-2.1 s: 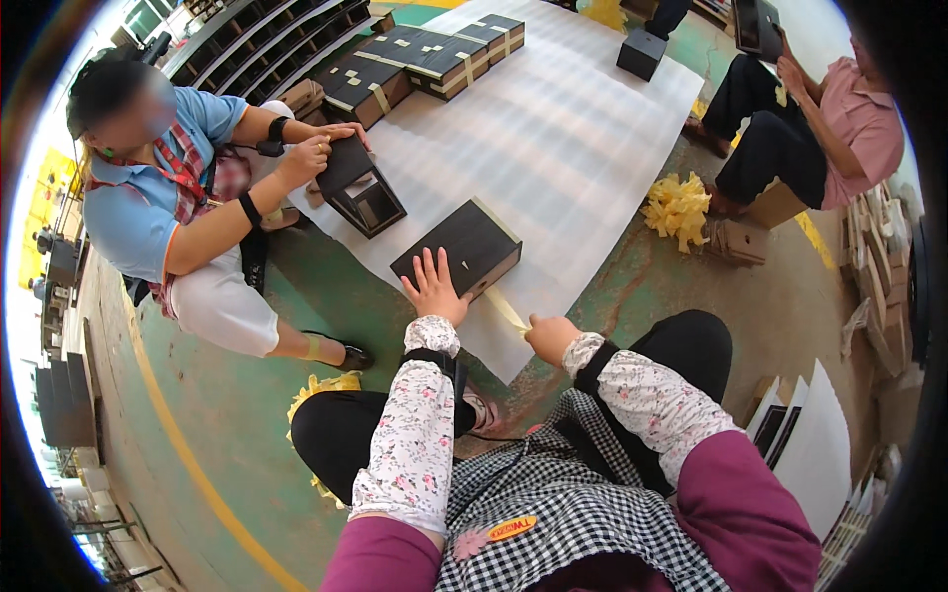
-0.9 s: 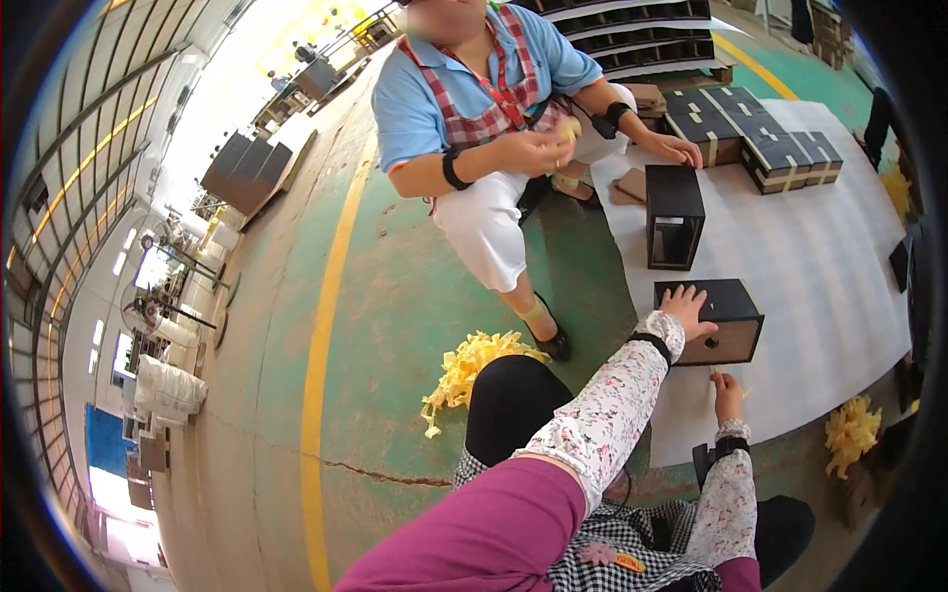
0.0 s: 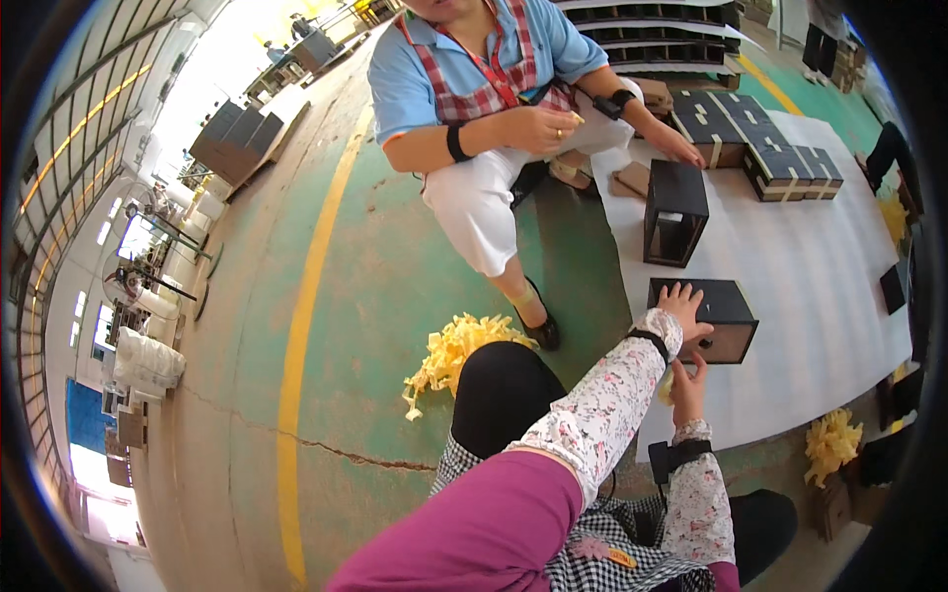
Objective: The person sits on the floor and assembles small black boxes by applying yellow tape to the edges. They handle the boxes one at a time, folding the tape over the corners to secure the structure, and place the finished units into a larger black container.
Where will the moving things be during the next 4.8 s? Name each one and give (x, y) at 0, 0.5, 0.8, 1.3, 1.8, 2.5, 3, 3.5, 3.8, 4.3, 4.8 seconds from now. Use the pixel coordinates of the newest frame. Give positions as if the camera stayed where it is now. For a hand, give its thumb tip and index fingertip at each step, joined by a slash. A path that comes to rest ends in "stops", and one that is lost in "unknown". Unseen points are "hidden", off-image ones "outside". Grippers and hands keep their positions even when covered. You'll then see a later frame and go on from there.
black wooden box: (708, 318) (708, 326) (707, 331) (702, 343) (702, 351) (704, 356) (707, 352) (710, 354) (714, 352) stops
yellow masking tape strips: (668, 388) (671, 391) (669, 437) (821, 513) (760, 558) (696, 590) (867, 482) (760, 395) (761, 373) stops
brown panel with hole: (718, 343) (718, 354) (689, 399) hidden outside (767, 563) stops
left hand: (709, 331)/(697, 292) (709, 342)/(698, 300) (711, 348)/(701, 303) (683, 380)/(696, 330) (648, 391)/(674, 343) (642, 387)/(673, 339) (673, 383)/(685, 344) (682, 370)/(690, 348) (687, 369)/(695, 348) (694, 357)/(694, 346) (694, 349)/(691, 339)
right hand: (675, 364)/(690, 353) (680, 357)/(695, 343) (673, 403)/(677, 409) unknown

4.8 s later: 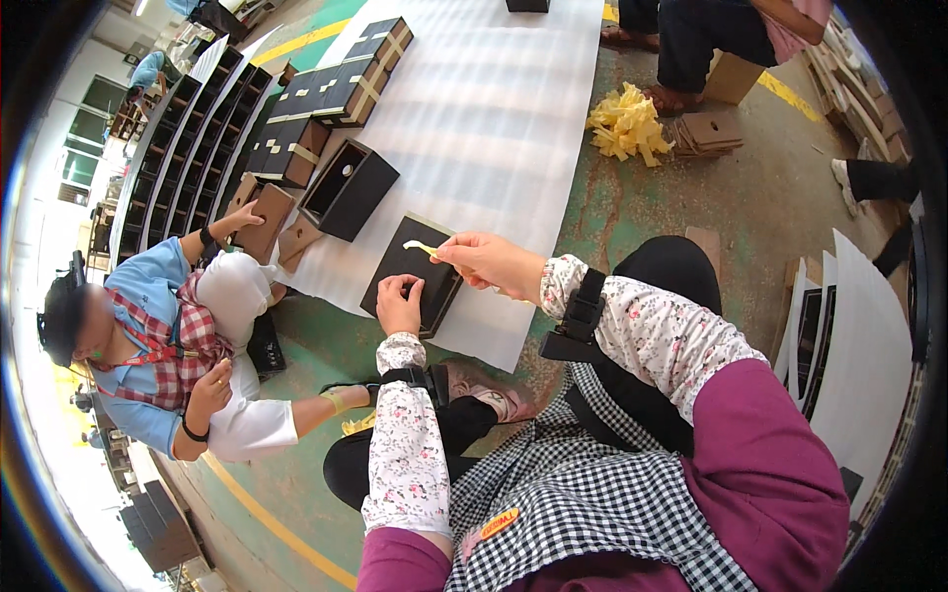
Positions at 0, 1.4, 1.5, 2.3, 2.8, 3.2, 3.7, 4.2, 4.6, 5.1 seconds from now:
yellow masking tape strips: (427, 249) (421, 279) (425, 282) (474, 256) (469, 232) (502, 258) (499, 274) (462, 270) (467, 265) (483, 249)
left hand: (421, 284)/(412, 282) (380, 280)/(377, 272) (388, 284)/(385, 277) (486, 299)/(474, 284) (422, 286)/(434, 279) (397, 305)/(409, 306) (479, 299)/(464, 271) (438, 271)/(448, 271) (447, 262)/(458, 262) (476, 279)/(468, 269)
right hand: (441, 250)/(437, 264) (449, 288)/(447, 281) (445, 286)/(439, 288) (462, 229)/(456, 231) (459, 212)/(453, 217) (459, 218)/(458, 239) (454, 245)/(460, 247) (457, 266)/(456, 270) (471, 266)/(470, 267) (482, 244)/(480, 247)

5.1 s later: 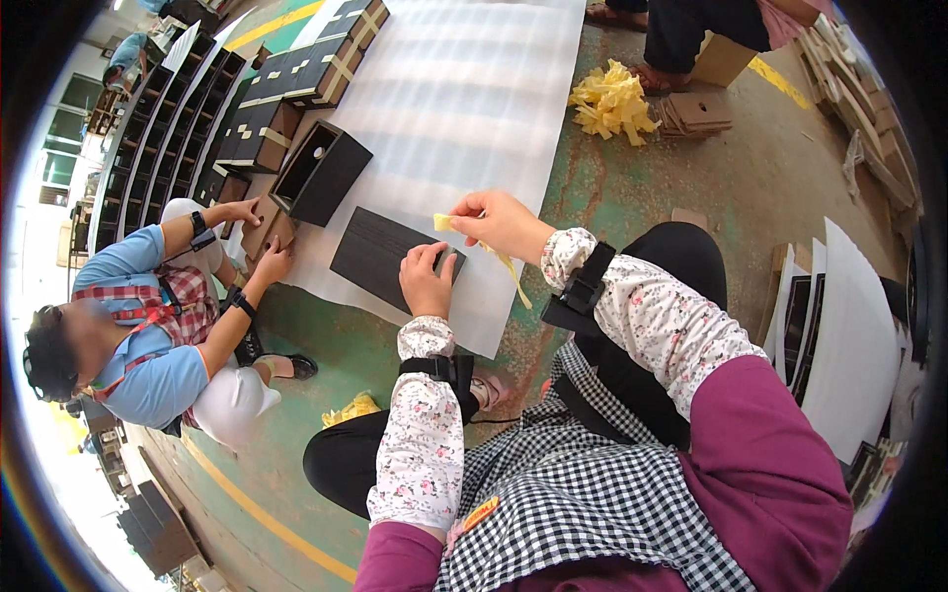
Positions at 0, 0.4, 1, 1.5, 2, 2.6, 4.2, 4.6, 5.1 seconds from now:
yellow masking tape strips: (456, 228) (453, 234) (516, 225) (528, 248) (457, 277) (457, 332) (445, 193) (432, 210) (404, 268)
left hand: (451, 258)/(443, 248) (451, 254)/(445, 250) (450, 280)/(406, 245) stops
right hand: (455, 223)/(454, 226) (451, 230)/(453, 234) (460, 241)/(451, 234) (467, 260)/(468, 257) (471, 286)/(470, 281) (475, 342)/(472, 337) (450, 197)/(438, 187) (439, 222)/(427, 207) (426, 278)/(407, 265)

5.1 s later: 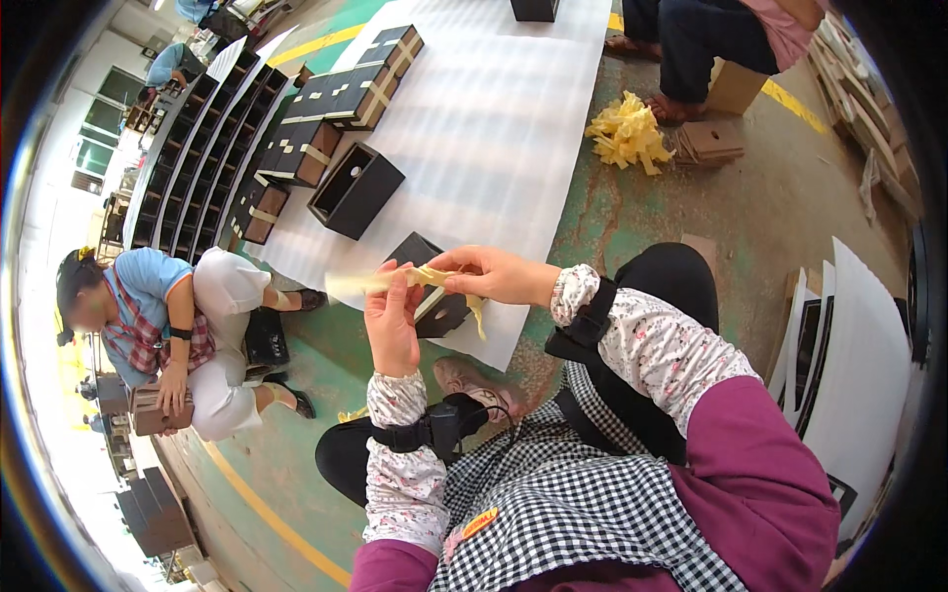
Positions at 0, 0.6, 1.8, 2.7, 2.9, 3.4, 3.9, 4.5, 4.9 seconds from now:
yellow masking tape strips: (427, 277) (451, 286) (441, 293) (433, 317) (435, 337) (433, 337) (281, 456) (420, 321) (466, 294)
left hand: (393, 277)/(395, 262) (432, 282)/(429, 247) (415, 276)/(419, 273) (411, 288)/(412, 295) (406, 303)/(401, 283) (389, 314)/(400, 287) (243, 459)/(236, 448) (381, 297)/(377, 279) (437, 296)/(436, 286)
right hand: (446, 285)/(430, 274) (449, 241)/(433, 272) (448, 291)/(434, 266) (634, 157)/(610, 141) (738, 205)/(726, 193) (707, 294)/(704, 286) (719, 275)/(714, 269) (448, 335)/(417, 264) (470, 308)/(461, 291)

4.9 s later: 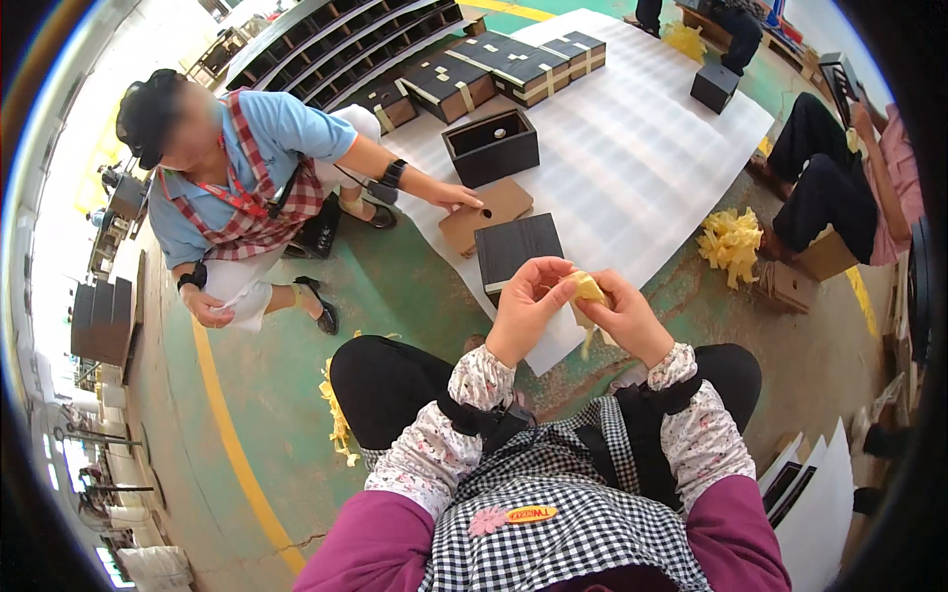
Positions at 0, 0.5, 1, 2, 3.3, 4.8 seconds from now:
black wooden box: (517, 252) (517, 252) (517, 252) (517, 252) (523, 269) (531, 272)
yellow masking tape strips: (587, 290) (582, 306) (569, 307) (578, 321) (604, 290) (601, 271)
left hand: (568, 277)/(568, 268) (565, 284)/(563, 275) (561, 283)/(559, 276) (559, 310)/(558, 296) (569, 273)/(565, 264) (551, 253)/(536, 218)
right hand: (581, 304)/(578, 286) (586, 288)/(572, 288) (583, 293)/(592, 252) (574, 325)/(569, 313) (597, 294)/(596, 282) (599, 274)/(598, 261)

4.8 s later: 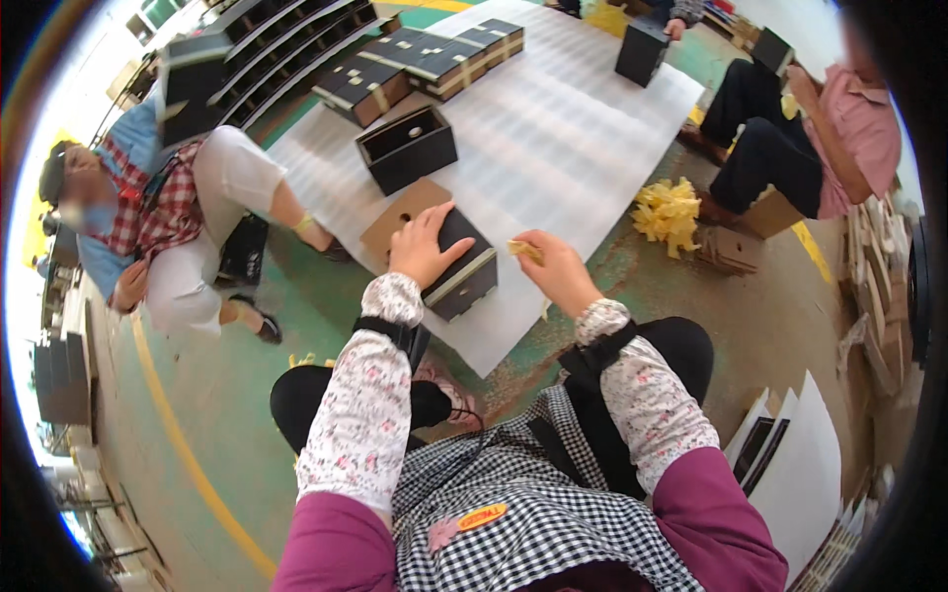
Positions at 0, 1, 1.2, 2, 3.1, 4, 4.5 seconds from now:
yellow masking tape strips: (526, 252) (559, 249) (560, 247) (507, 293) (529, 250) (497, 249) (573, 261)
left hand: (468, 241)/(448, 206) (456, 239)/(456, 221) (455, 237)/(455, 219) (458, 232)/(458, 217) (458, 238)/(451, 214) (489, 253)/(489, 257) (456, 351)/(448, 354)
right hand: (524, 255)/(521, 242) (498, 244)/(489, 234) (498, 250)/(489, 236) (497, 293)/(492, 291) (533, 223)/(521, 194) (496, 273)/(486, 243) (556, 218)/(539, 224)

